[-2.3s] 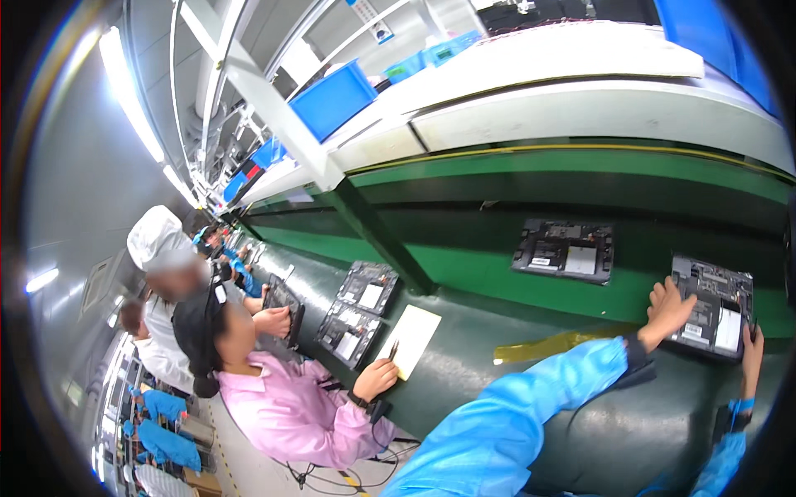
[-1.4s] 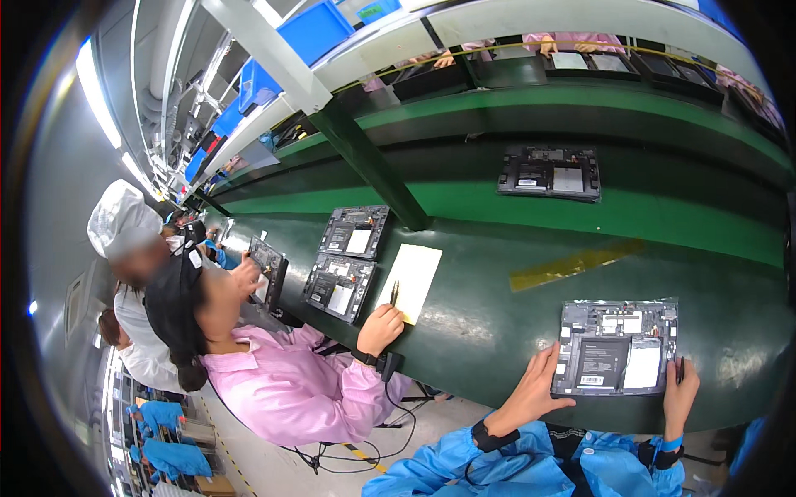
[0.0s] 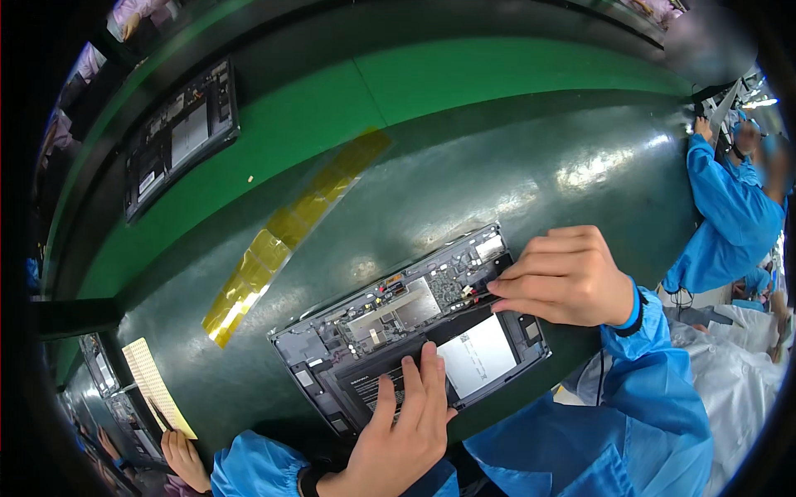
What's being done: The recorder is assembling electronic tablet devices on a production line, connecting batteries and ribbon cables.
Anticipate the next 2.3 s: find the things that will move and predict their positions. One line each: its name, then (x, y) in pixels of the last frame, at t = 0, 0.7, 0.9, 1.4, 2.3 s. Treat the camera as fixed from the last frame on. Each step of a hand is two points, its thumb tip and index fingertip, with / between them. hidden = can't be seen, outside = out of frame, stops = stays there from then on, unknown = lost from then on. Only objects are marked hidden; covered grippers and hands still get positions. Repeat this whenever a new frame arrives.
black tweezers: (479, 302) (476, 329) (476, 325) (466, 326) (461, 325)
left hand: (447, 414)/(433, 370) (450, 408)/(436, 356) (452, 408)/(435, 358) (453, 398)/(435, 360) (456, 399)/(433, 357)
right hand: (503, 308)/(505, 293) (494, 328)/(490, 306) (494, 328)/(487, 307) (491, 327)/(477, 311) (484, 329)/(472, 313)

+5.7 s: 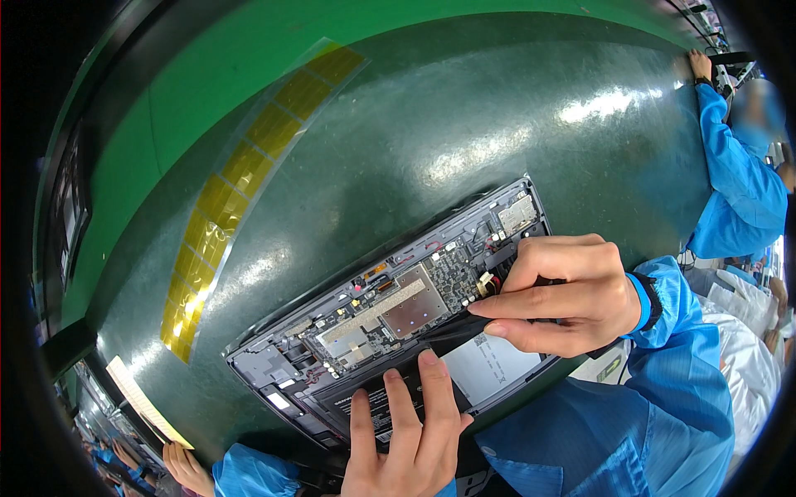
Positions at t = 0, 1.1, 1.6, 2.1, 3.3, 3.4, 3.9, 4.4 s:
open tablet with exposed battery and circuit board: (400, 323) hidden (403, 322) (400, 324) (405, 349) (406, 348) (400, 345) (393, 343)
black tweezers: hidden (472, 321) (471, 322) (470, 323) (491, 311) (490, 311) (483, 313) (488, 306)

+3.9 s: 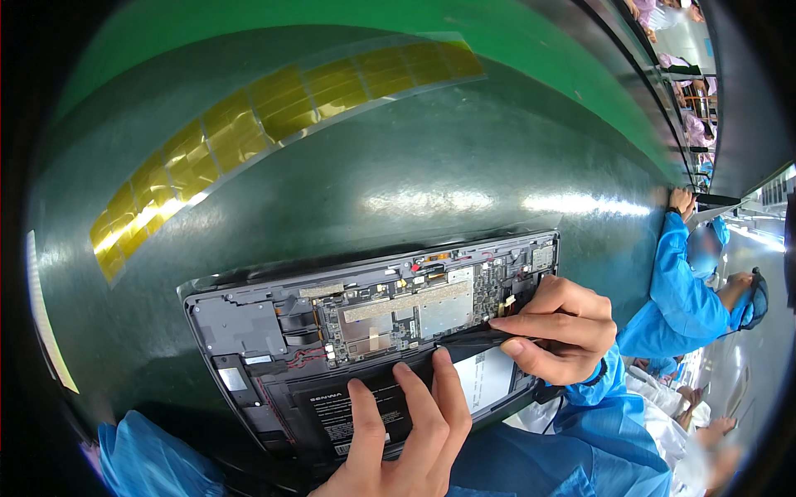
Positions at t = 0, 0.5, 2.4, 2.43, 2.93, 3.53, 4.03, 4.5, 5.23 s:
open tablet with exposed battery and circuit board: (383, 350) (377, 346) (381, 325) (379, 324) (374, 324) (376, 325) (376, 325) (380, 326) (391, 322)
black tweezers: (483, 335) (490, 330) (554, 319) (553, 319) (539, 319) (539, 315) (543, 315) (542, 317) (589, 309)
left hand: (427, 426)/(428, 371) (427, 434)/(416, 382) (417, 423)/(427, 367) (417, 423)/(427, 367) (423, 425)/(427, 366) (417, 426)/(425, 367) (421, 427)/(429, 367) (420, 428)/(426, 372) (427, 425)/(433, 371)
right hand: (500, 344)/(500, 318) (506, 339)/(503, 319) (510, 324)/(505, 312) (508, 324)/(503, 313) (503, 323)/(500, 315) (508, 318)/(505, 313) (512, 320)/(508, 313) (504, 325)/(501, 314) (552, 311)/(545, 296)

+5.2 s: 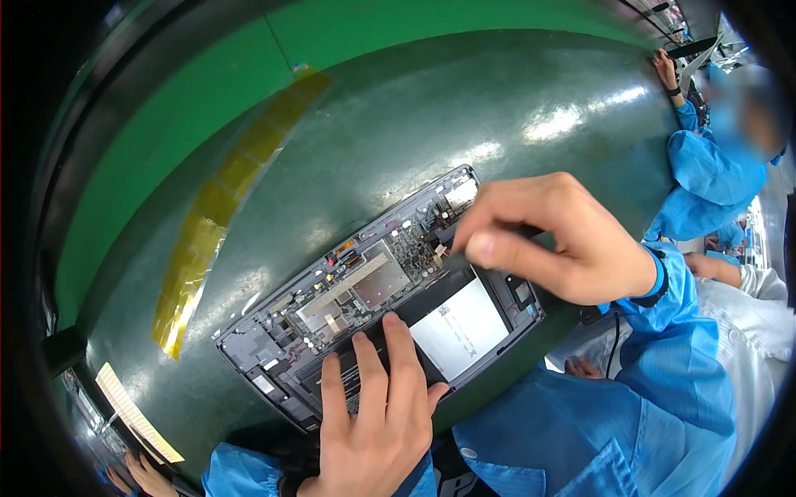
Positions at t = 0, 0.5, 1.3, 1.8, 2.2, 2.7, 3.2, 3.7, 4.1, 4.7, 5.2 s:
open tablet with exposed battery and circuit board: (383, 308) (370, 304) (376, 303) (378, 300) (362, 309) (376, 334) stops
black tweezers: (520, 231) (402, 224) (444, 344) (441, 337) (429, 372) (433, 282) (318, 111) (321, 124) (324, 124) (316, 123) (308, 118)
left hand: (427, 390)/(397, 341) (423, 378)/(391, 334) (424, 381)/(393, 328) (419, 381)/(392, 327) (432, 400)/(405, 364) (344, 362)/(334, 302) (259, 251)/(269, 201) (269, 246)/(278, 192) (269, 245)/(276, 192) (267, 247)/(277, 191) (262, 245)/(273, 192)
right hand: (464, 253)/(463, 238) (403, 296)/(405, 244) (446, 295)/(402, 294) (452, 300)/(401, 290) (445, 375)/(393, 326) (428, 310)/(409, 273) (305, 103)/(329, 96) (315, 118)/(334, 107) (315, 116)/(337, 106) (301, 118)/(326, 105) (300, 109)/(327, 98)

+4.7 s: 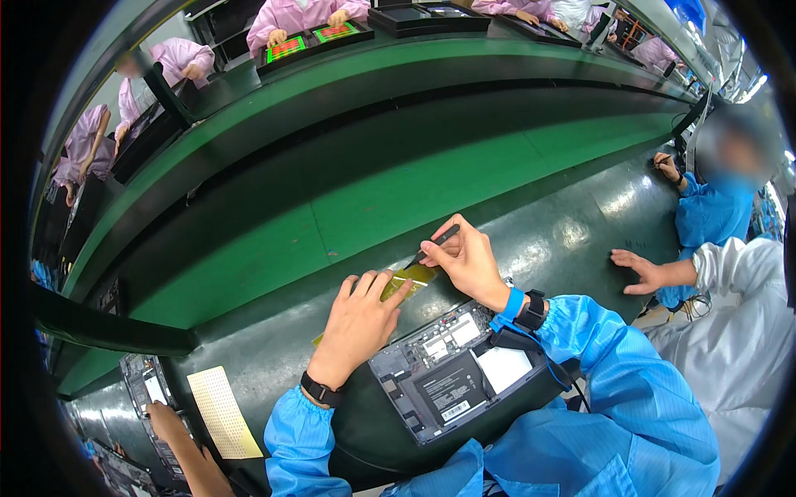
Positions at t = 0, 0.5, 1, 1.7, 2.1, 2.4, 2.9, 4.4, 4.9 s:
open tablet with exposed battery and circuit board: (453, 369) (453, 369) (453, 369) (451, 348) (451, 347) (451, 347) (450, 347) (448, 367) (448, 367)
black tweezers: (432, 247) (430, 245) (561, 303) (516, 343) (514, 339) (510, 337) (510, 336) (417, 247) (416, 249)
small yellow tape piece: hidden (401, 267) (514, 307) (472, 362) (471, 360) (469, 360) (471, 361) hidden hidden
left hand: (397, 312)/(408, 282) (393, 311)/(405, 282) (424, 377)/(439, 334) (457, 413)/(476, 377) (458, 413)/(476, 377) unknown
right hand: (424, 244)/(436, 237) (427, 240)/(439, 235) (570, 295)/(572, 292) (512, 341)/(520, 336) (508, 336)/(516, 330) (505, 334)/(513, 329) (504, 334)/(513, 330) (407, 247)/(414, 245) (407, 248)/(414, 247)

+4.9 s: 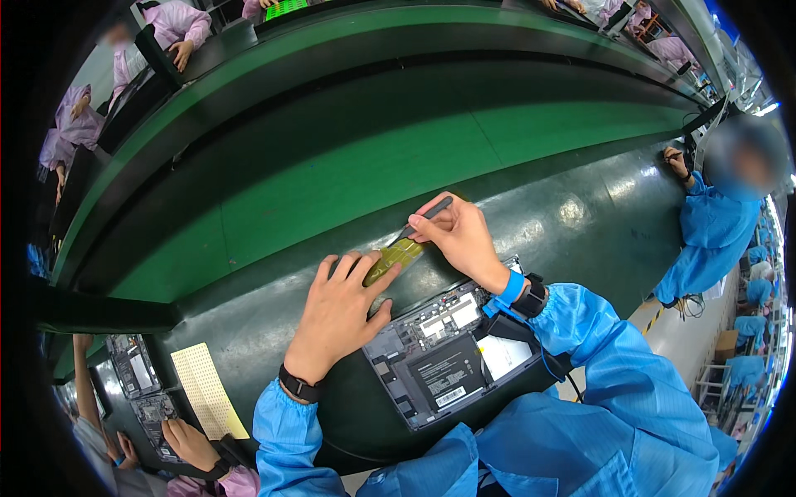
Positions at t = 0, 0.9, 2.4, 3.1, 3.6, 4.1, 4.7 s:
black tweezers: (423, 220) (427, 219) (479, 255) stops
small yellow tape piece: hidden (389, 252) (492, 305) stops
left hand: (386, 302)/(397, 266) (385, 303)/(395, 268) (496, 347)/(499, 315) stops
right hand: (413, 218)/(420, 217) (417, 218)/(423, 212) (479, 258)/(462, 217) (472, 262)/(460, 232) (475, 263)/(464, 237) stops

